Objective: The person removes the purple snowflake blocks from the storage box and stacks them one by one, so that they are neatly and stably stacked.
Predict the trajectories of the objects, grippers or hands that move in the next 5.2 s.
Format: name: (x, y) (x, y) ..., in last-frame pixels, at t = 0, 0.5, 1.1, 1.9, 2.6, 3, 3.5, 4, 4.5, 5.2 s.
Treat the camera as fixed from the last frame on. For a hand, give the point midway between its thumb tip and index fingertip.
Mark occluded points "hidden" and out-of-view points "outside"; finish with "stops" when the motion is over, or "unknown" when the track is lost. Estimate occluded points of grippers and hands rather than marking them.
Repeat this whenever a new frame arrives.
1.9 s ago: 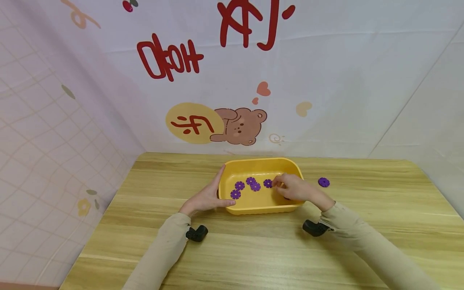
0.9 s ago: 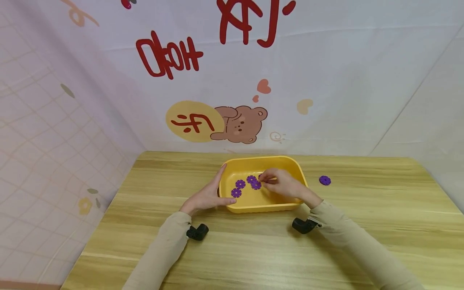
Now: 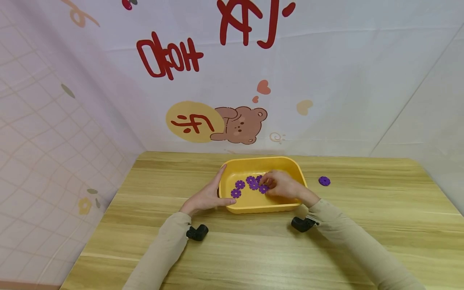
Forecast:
light purple snowflake block: (264, 188) (263, 190) (261, 184) (275, 178) (292, 176) (303, 174) (316, 175) (327, 176) (325, 178) (324, 179)
right hand: (264, 191) (263, 192) (261, 187) (274, 181) (292, 179) (302, 177) (316, 177) (327, 178) stops

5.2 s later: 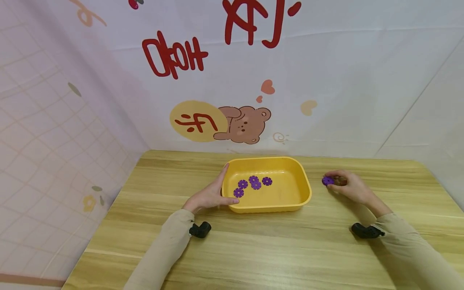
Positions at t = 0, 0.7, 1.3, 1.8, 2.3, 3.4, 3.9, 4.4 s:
right hand: (328, 181) (329, 181) (324, 168) (308, 169) (290, 172) (258, 185) (256, 188) (256, 192)

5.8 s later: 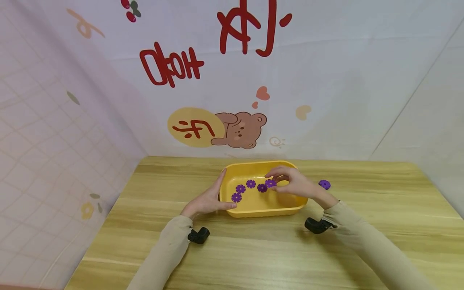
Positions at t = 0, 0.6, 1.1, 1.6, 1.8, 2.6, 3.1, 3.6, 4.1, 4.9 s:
light purple snowflake block: (270, 184) (294, 176) (313, 177) (327, 179) (328, 181) (325, 182) stops
right hand: (270, 185) (295, 179) (314, 178) (327, 179) (328, 181) (326, 183) (326, 179) (309, 163) (279, 162) (260, 174)

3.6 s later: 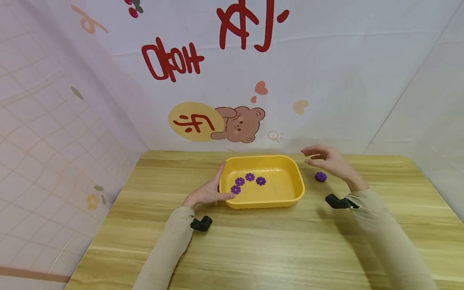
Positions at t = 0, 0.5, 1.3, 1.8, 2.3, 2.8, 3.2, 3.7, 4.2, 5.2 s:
dark purple snowflake block: (261, 180) (261, 180) (261, 180) (262, 181) (257, 183) (254, 184) (253, 184) (254, 183) (250, 182) (249, 183)
right hand: (306, 156) (277, 155) (259, 167) (260, 179) (259, 184) (256, 185) (254, 186) (254, 186) (252, 184) (250, 185)

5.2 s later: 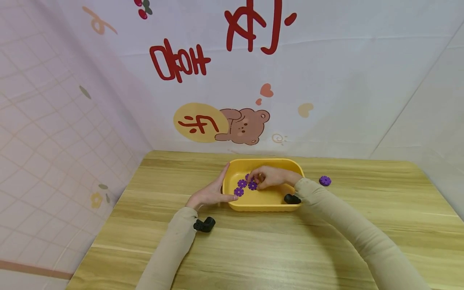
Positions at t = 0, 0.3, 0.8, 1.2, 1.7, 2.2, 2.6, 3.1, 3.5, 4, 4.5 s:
dark purple snowflake block: (252, 185) (254, 187) (254, 187) (255, 187) (253, 177) (260, 164) (269, 160) (285, 164) (298, 167) (315, 172) (327, 175)
right hand: (253, 187) (254, 188) (254, 189) (254, 189) (254, 180) (260, 166) (270, 162) (286, 167) (300, 170) (316, 174) (328, 176)

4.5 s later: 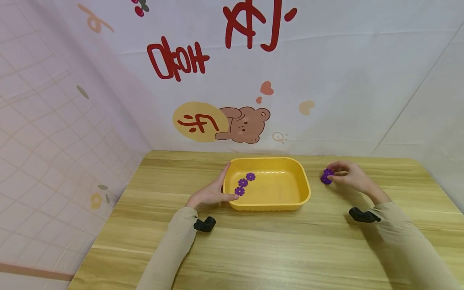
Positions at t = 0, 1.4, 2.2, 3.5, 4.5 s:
right hand: (330, 174) (328, 179) (314, 169) (267, 168) (249, 179)

